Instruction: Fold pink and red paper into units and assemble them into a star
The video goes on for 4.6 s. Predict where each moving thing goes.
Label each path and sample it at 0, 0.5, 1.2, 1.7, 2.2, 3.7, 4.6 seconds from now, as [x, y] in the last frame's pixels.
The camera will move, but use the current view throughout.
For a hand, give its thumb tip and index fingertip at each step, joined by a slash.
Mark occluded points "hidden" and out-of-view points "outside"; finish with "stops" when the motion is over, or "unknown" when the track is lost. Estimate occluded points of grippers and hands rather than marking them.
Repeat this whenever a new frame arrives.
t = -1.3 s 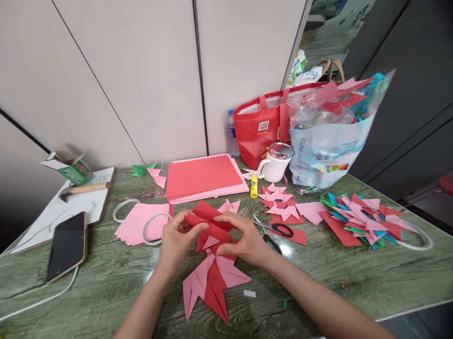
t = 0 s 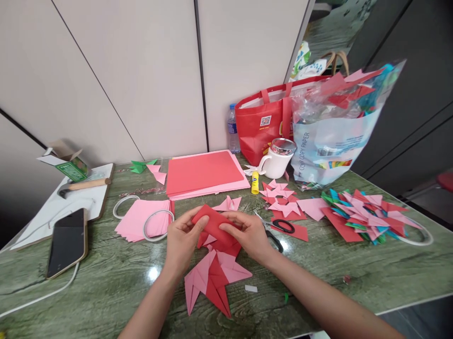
red paper square: [214, 224] [214, 226] [216, 226] [216, 226] [216, 229] [223, 222] [204, 207]
left hand: [209, 217]/[207, 207] [207, 215]/[206, 208] [207, 217]/[205, 207] [210, 221]/[205, 200] [212, 229]/[217, 215] [212, 225]/[215, 213] [198, 214]/[193, 200]
right hand: [221, 225]/[217, 218] [220, 227]/[216, 220] [222, 224]/[217, 223] [224, 223]/[217, 221] [222, 225]/[221, 222] [224, 230]/[229, 202] [234, 215]/[240, 201]

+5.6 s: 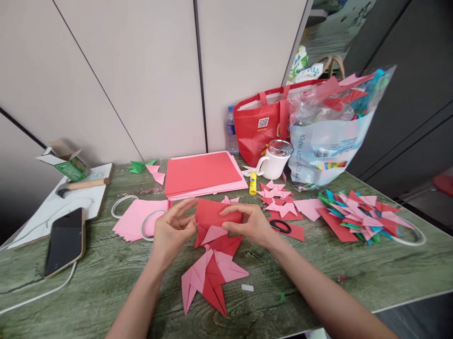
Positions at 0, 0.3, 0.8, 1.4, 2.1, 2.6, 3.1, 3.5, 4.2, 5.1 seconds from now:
red paper square: [217, 213] [223, 203] [210, 218] [212, 231] [212, 237] [211, 244] [215, 246] [216, 239] [217, 242] [218, 244]
left hand: [198, 219]/[193, 200] [197, 210]/[195, 203] [209, 217]/[195, 194] [213, 220]/[209, 202] [200, 212]/[204, 206] [207, 216]/[214, 213] [210, 217]/[215, 213] [222, 235]/[220, 231] [225, 236]/[220, 240] [223, 235]/[218, 238]
right hand: [223, 224]/[220, 215] [229, 210]/[227, 192] [219, 225]/[210, 211] [217, 232]/[213, 207] [223, 220]/[213, 211] [218, 227]/[218, 221] [219, 230]/[220, 224] [220, 225]/[223, 221] [220, 222]/[220, 221] [219, 218]/[222, 225]

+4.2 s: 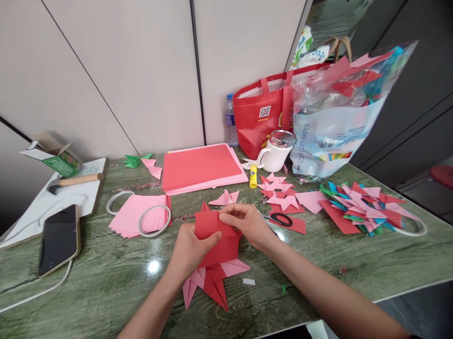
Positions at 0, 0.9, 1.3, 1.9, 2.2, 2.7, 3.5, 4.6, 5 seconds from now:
red paper square: [217, 238] [218, 240] [214, 237] [210, 233] [217, 237] [218, 239] [219, 246] stops
left hand: [225, 233]/[220, 236] [223, 231]/[218, 234] [221, 226]/[216, 224] [216, 223]/[212, 220] [220, 224]/[218, 219] [216, 221]/[217, 210] [222, 224]/[223, 229] [223, 228]/[217, 237] [223, 230]/[217, 238]
right hand: [219, 218]/[220, 217] [219, 214]/[222, 221] [220, 215]/[226, 225] [220, 217]/[222, 218] [218, 221]/[217, 217] [220, 217]/[216, 214] [217, 225]/[217, 217] [216, 228]/[218, 228] [216, 224]/[218, 229]

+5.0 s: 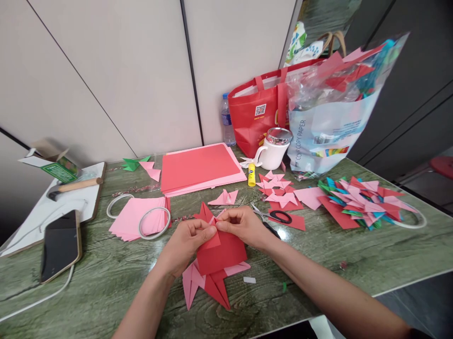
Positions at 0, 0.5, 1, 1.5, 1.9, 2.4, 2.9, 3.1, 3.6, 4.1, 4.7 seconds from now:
red paper square: [220, 249] [222, 253] [223, 258] [222, 258] [220, 260] [220, 258] [221, 257] [221, 257] [220, 254] [223, 260] [224, 257]
left hand: [222, 230]/[216, 238] [224, 234]/[217, 237] [228, 241]/[217, 242] [227, 240]/[214, 248] [227, 242]/[209, 249] [226, 239]/[209, 246] [227, 239]/[213, 246] [227, 238]/[214, 245] [225, 237]/[211, 246] [227, 242]/[208, 246] [225, 236]/[216, 247]
right hand: [215, 225]/[217, 230] [215, 227]/[217, 228] [213, 228]/[214, 230] [212, 229]/[215, 234] [214, 226]/[216, 234] [214, 225]/[217, 235] [215, 225]/[217, 236] [216, 225]/[217, 234] [213, 230]/[217, 234] [212, 235]/[219, 235] [213, 229]/[218, 233]

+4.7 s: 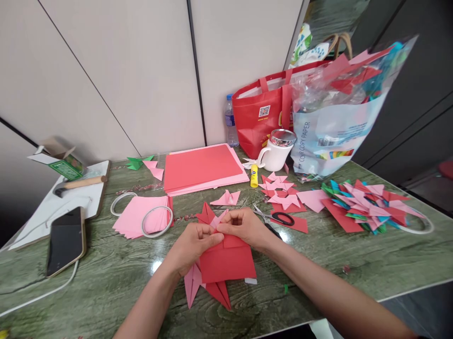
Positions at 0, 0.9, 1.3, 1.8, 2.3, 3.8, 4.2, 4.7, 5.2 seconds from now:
red paper square: [226, 256] [223, 257] [221, 256] [222, 258] [223, 250] [220, 248] [218, 245] [209, 238] [211, 234]
left hand: [227, 236]/[218, 247] [229, 239]/[211, 247] [229, 238]/[213, 250] [227, 236]/[214, 250] [221, 231]/[208, 246] [221, 228]/[204, 240] [219, 225]/[208, 239] [210, 218]/[206, 225] [211, 217]/[213, 219]
right hand: [215, 228]/[220, 232] [214, 230]/[218, 233] [215, 230]/[219, 235] [213, 229]/[219, 234] [217, 224]/[223, 229] [219, 220]/[220, 225] [222, 221]/[220, 223] [225, 221]/[217, 217] [220, 217]/[220, 216]

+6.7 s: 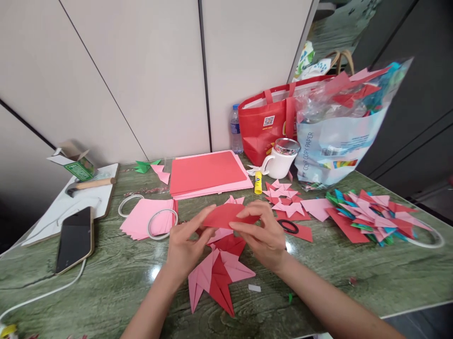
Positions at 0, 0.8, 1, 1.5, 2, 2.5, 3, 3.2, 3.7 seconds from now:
red paper square: [228, 216] [225, 207] stops
left hand: [212, 225]/[218, 209] [219, 226]/[223, 224] [219, 225]/[217, 210] [219, 222]/[219, 217] [221, 221]/[219, 219] [221, 224]/[222, 218] stops
right hand: [241, 223]/[230, 227] [230, 221]/[235, 225] [231, 219]/[238, 221] [233, 220]/[238, 217] [232, 219]/[238, 217] [234, 217]/[236, 217] [231, 220]/[233, 221] [231, 219]/[233, 220] [230, 222]/[237, 210]

